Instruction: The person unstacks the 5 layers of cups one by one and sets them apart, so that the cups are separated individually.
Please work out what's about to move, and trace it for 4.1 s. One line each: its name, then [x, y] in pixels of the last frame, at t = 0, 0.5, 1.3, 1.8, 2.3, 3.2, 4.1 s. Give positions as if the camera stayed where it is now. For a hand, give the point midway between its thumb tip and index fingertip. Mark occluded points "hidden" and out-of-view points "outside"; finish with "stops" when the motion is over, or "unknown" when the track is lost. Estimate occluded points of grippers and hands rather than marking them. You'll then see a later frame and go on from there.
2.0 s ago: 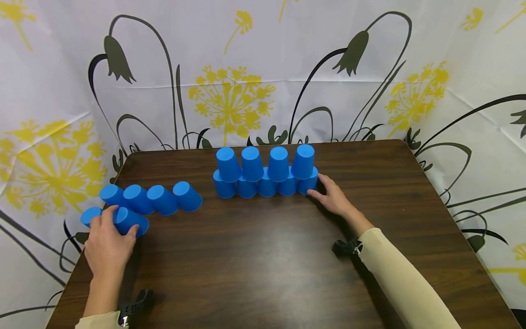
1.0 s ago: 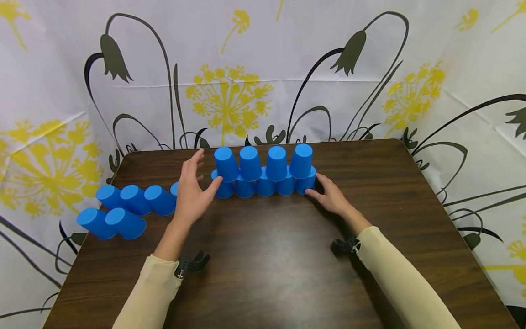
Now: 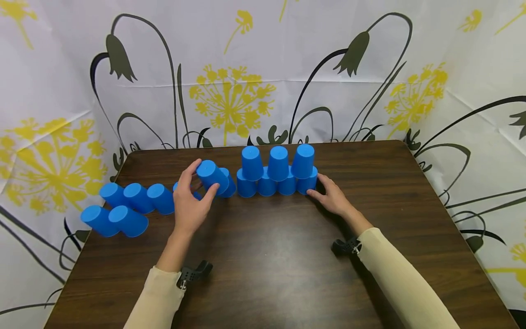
blue plastic cup: [213, 177] [155, 216] [157, 221] [156, 221] [148, 221] stops
blue plastic cup: [252, 163] [252, 163] [252, 163] [252, 163] [252, 163] [252, 162] [224, 185]
left hand: [200, 173] [145, 209] [143, 214] [140, 216] [170, 199] [245, 157] [216, 182]

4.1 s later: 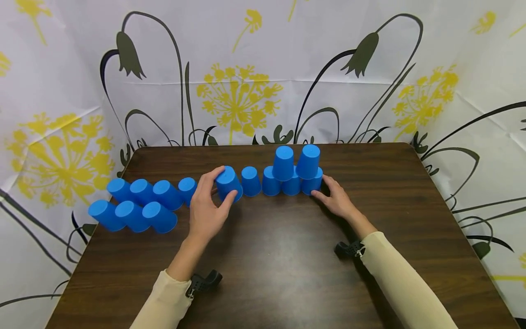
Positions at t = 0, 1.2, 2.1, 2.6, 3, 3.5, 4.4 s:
blue plastic cup: [229, 184] [186, 214] stops
blue plastic cup: [284, 163] [284, 163] [284, 163] [284, 163] [284, 163] [284, 163] [167, 212]
left hand: [222, 180] [177, 208] [175, 202] [240, 178] [273, 158] [279, 158] [155, 207]

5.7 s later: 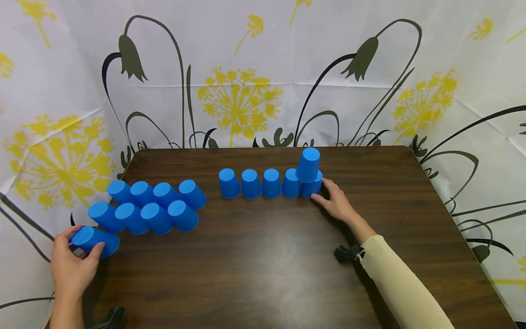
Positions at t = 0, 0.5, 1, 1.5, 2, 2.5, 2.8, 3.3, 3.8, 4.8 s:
blue plastic cup: [308, 164] [308, 164] [308, 164] [308, 164] [309, 163] [310, 164] [284, 177] [161, 219] [117, 245] [123, 242]
left hand: [81, 234] [64, 226] [203, 195] [291, 172] [303, 163] [301, 165] [276, 177] [153, 218] [105, 244] [111, 242]

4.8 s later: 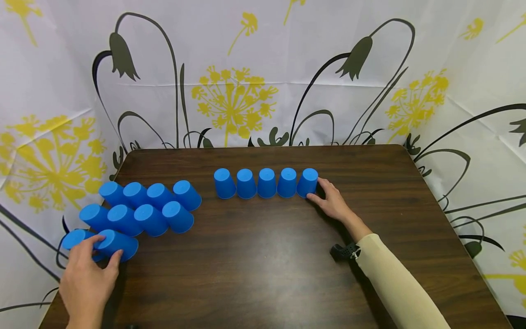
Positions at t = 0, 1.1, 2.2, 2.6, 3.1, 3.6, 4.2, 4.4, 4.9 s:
blue plastic cup: [224, 184] [224, 184] [227, 183] [216, 205] [146, 248] [142, 247] [143, 245] [145, 244] [139, 243]
left hand: [104, 245] [206, 203] [219, 175] [207, 199] [140, 243] [131, 241] [131, 240] [127, 239] [206, 222]

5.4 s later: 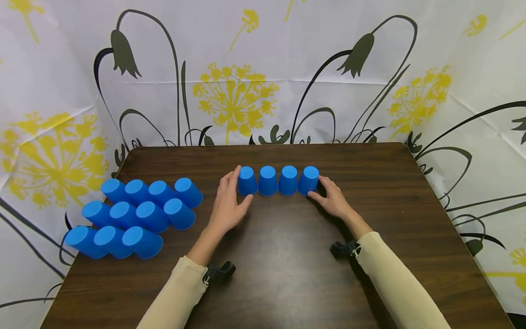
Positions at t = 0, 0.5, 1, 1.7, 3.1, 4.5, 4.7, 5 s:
blue plastic cup: [247, 181] [247, 180] [240, 196] [168, 239] stops
left hand: [237, 182] [241, 177] [231, 190] [159, 233] [161, 233] [259, 175] [259, 173] [255, 177]

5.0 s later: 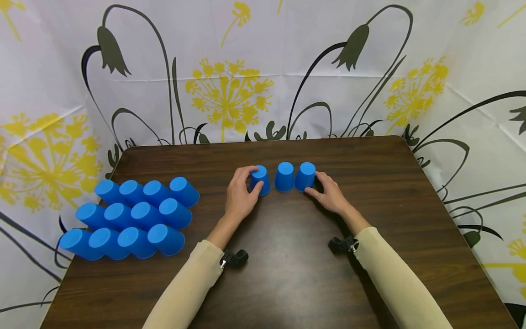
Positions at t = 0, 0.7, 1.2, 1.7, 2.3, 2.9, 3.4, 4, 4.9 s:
blue plastic cup: [260, 180] [205, 212] stops
blue plastic cup: [284, 176] [284, 176] [284, 176] [284, 176] [284, 176] [285, 176] [281, 180] [233, 215] [195, 241]
left hand: [250, 175] [194, 206] [191, 209] [200, 200] [271, 183] [276, 173] [272, 176] [223, 213] [184, 239]

